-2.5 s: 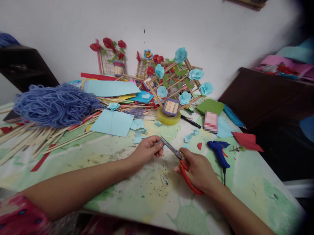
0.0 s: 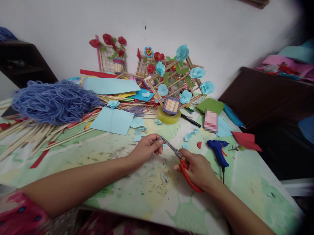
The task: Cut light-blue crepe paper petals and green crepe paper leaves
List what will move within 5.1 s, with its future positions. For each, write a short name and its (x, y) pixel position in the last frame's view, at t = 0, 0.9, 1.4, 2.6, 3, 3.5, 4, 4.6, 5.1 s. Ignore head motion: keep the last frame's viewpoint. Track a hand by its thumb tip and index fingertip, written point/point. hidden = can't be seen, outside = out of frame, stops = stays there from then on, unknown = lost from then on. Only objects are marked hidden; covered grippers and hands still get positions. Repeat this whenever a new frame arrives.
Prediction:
left hand: (165, 140)/(162, 147) (165, 139)/(163, 145) (165, 140)/(162, 145) (164, 138)/(162, 141) stops

